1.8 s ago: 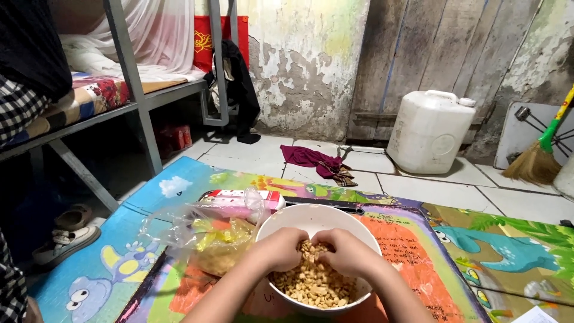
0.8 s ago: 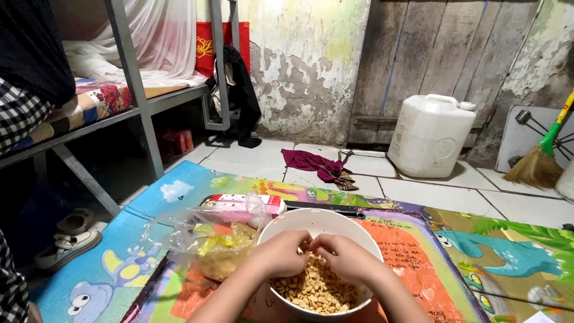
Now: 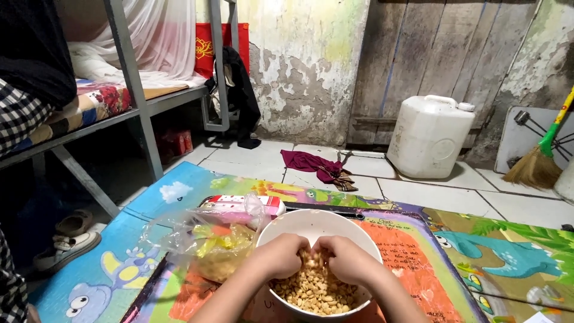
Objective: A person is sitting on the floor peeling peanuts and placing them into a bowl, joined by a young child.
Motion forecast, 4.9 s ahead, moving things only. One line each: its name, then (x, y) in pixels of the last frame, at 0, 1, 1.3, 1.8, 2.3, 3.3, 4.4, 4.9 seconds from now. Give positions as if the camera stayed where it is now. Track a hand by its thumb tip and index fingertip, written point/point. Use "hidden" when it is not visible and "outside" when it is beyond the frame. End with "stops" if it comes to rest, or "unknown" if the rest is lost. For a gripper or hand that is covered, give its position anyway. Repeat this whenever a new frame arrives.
left hand: (292, 261)/(306, 261) (292, 267)/(306, 259) (289, 283)/(306, 265) (298, 259)/(306, 256) (297, 300)/(307, 272) (309, 254)/(307, 250) (310, 263)/(309, 254) (297, 297)/(306, 271)
right hand: (340, 261)/(315, 258) (341, 267)/(317, 263) (347, 281)/(316, 270) (321, 251)/(315, 259) (328, 300)/(316, 273) (312, 259)/(317, 261) (325, 263)/(323, 263) (332, 303)/(322, 273)

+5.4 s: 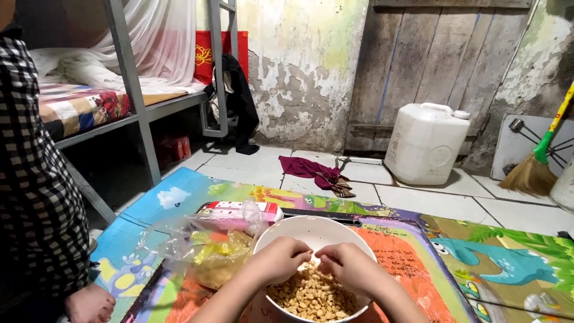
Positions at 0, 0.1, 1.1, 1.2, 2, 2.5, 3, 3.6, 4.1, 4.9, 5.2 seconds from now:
left hand: (307, 258)/(310, 259) (308, 279)/(314, 239) (312, 274)/(308, 273) (310, 272)/(309, 273) (314, 266)/(310, 269) (313, 293)/(315, 259) (301, 316)/(308, 284) outside/(310, 270) (292, 287)/(306, 274) (307, 289)/(306, 280) (311, 273)/(305, 271)
right hand: (324, 262)/(317, 262) (315, 282)/(313, 251) (325, 269)/(324, 275) (325, 268)/(322, 270) (329, 251)/(327, 253) (327, 269)/(322, 255) (335, 312)/(331, 287) (328, 322)/(322, 276) (328, 284)/(327, 280) (327, 287)/(324, 285) (323, 276)/(326, 280)

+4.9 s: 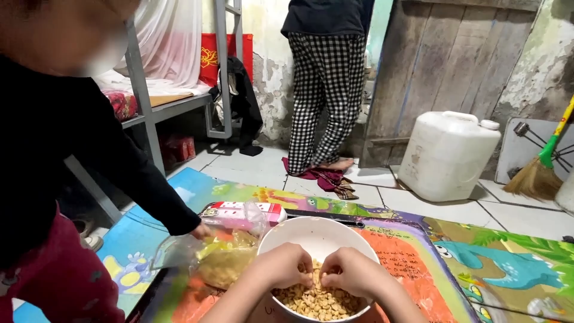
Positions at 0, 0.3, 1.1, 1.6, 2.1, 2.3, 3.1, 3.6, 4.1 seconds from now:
shelled peanuts: (317, 293) (315, 294) (317, 292) (318, 293) (318, 294) (317, 297) (317, 307) (317, 304) (316, 293)
left hand: (308, 287)/(307, 277) (312, 270)/(306, 269) (311, 271)/(307, 270) outside/(318, 277) (299, 259)/(309, 268) (301, 282)/(303, 281) (296, 284)/(294, 267) (298, 295)/(297, 268) (305, 296)/(304, 276)
right hand: (327, 284)/(325, 283) (324, 274)/(326, 278) (328, 273)/(326, 271) (330, 320)/(323, 282) (331, 275)/(326, 276) (331, 275)/(325, 268) (340, 294)/(335, 291) (337, 297)/(325, 275) (329, 284)/(326, 284)

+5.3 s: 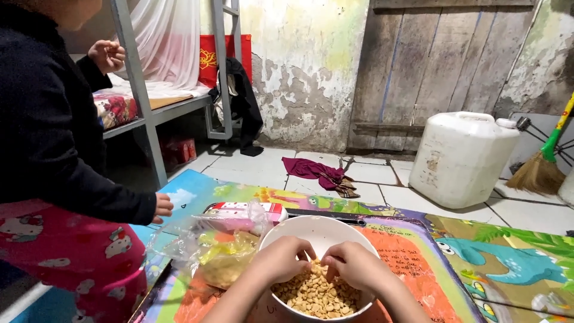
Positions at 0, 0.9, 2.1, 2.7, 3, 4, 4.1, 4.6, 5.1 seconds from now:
left hand: (308, 270)/(311, 261) (311, 285)/(311, 281) (298, 298)/(310, 280) (322, 284)/(312, 262) (304, 291)/(306, 281) (299, 278)/(307, 273) (301, 270)/(307, 273) (305, 315)/(307, 280) (301, 270)/(309, 270)
right hand: (328, 261)/(323, 270) (329, 295)/(325, 287) (342, 293)/(329, 283) (329, 271)/(321, 250) (331, 295)/(327, 279) (331, 284)/(326, 271) (337, 273)/(326, 273) (334, 311)/(321, 279) (325, 271)/(324, 271)

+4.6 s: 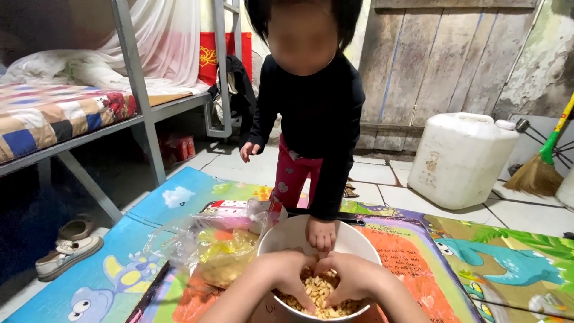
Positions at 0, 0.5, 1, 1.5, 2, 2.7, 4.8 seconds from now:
left hand: (304, 313)/(306, 278) (301, 268)/(308, 268) (307, 319)/(310, 272) (309, 272)/(309, 267) (299, 257)/(302, 253) (295, 262)/(300, 262) unknown
right hand: (333, 309)/(320, 277) (324, 269)/(323, 269) (327, 314)/(321, 272) (339, 272)/(332, 272) (333, 268)/(331, 262) (348, 271)/(333, 278) (332, 284)/(329, 283)

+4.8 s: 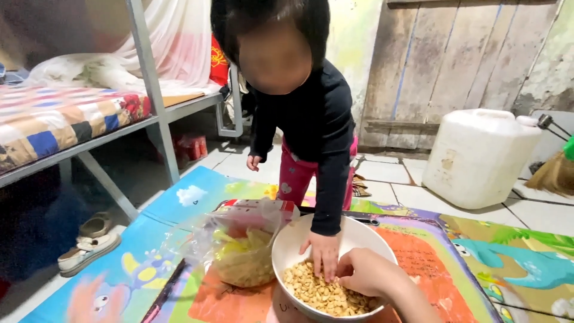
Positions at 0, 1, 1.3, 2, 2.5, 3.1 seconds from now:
right hand: (345, 284)/(343, 282) (341, 276)/(338, 273) (342, 295)/(338, 279) (353, 294)/(340, 276) (339, 283)/(332, 267) (334, 267)/(333, 266)

